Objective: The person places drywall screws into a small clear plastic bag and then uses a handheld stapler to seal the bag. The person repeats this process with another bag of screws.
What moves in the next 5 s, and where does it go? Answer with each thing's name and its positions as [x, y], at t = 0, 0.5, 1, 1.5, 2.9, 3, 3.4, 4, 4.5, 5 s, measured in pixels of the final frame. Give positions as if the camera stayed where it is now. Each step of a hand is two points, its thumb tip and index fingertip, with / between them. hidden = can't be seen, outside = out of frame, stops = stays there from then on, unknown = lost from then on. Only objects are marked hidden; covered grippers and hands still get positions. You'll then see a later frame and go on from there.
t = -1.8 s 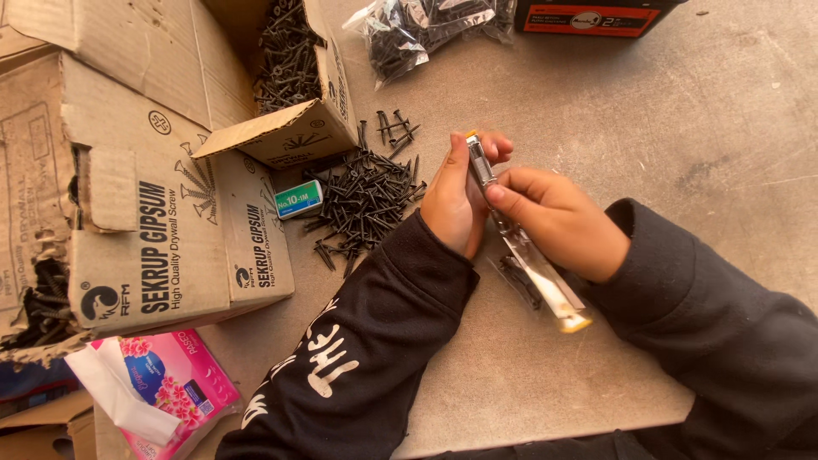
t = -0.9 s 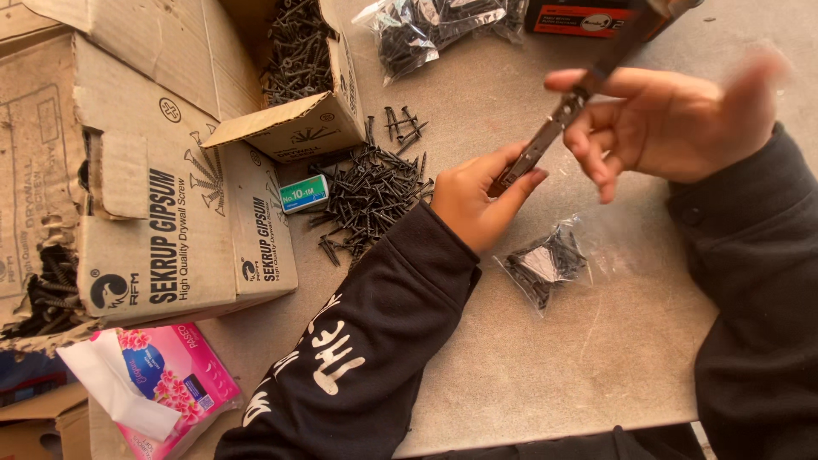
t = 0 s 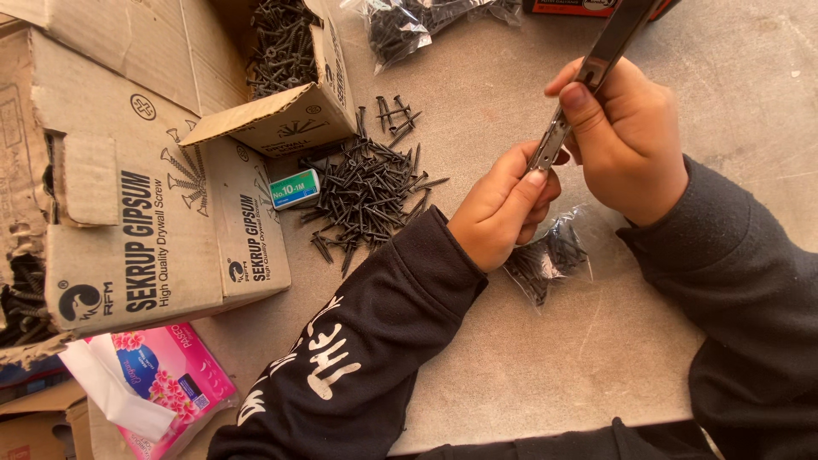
metal stapler with yellow ends: [582, 89] [533, 83] [528, 88] [524, 93] [560, 101] [570, 112] [532, 143] [506, 160] [509, 159] [504, 165]
left hand: [544, 173]/[562, 161] [526, 164]/[526, 115] [520, 159]/[526, 126] [517, 164]/[522, 144] [512, 172]/[534, 125] [522, 174]/[530, 176] [493, 139]/[512, 125] [471, 122]/[488, 117] [479, 130]/[475, 90] [464, 115]/[474, 101]
right hand: [567, 83]/[556, 91] [516, 146]/[519, 127] [522, 138]/[525, 124] [520, 137]/[526, 141] [592, 90]/[673, 50] [592, 88]/[671, 46] [531, 153]/[546, 138] [500, 169]/[509, 168] [503, 172]/[514, 160] [498, 175]/[509, 166]

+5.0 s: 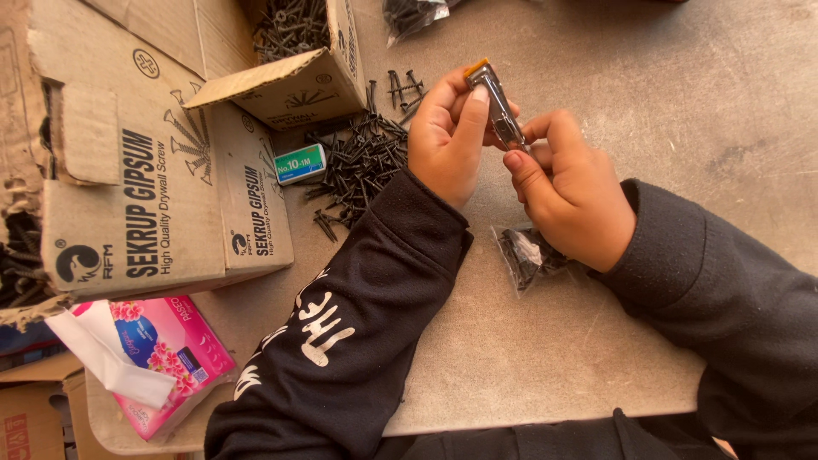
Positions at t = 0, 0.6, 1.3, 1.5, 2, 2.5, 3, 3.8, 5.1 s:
metal stapler with yellow ends: [519, 146] [538, 142] [550, 139] [548, 146] [542, 155] [547, 156] [560, 129] [514, 150] [521, 201]
left hand: [481, 91]/[491, 77] [502, 122]/[490, 69] [497, 119]/[502, 88] [511, 145]/[507, 117] [502, 156]/[510, 139] [498, 150]/[507, 131] [513, 129]/[494, 68] [487, 100]/[521, 98] [505, 102]/[523, 127]
right hand: [512, 156]/[524, 148] [535, 146]/[534, 136] [549, 157]/[554, 140] [548, 166]/[542, 144] [545, 177]/[535, 152] [547, 170]/[544, 156] [564, 137]/[556, 145] [522, 142]/[545, 62] [525, 143]/[532, 145]

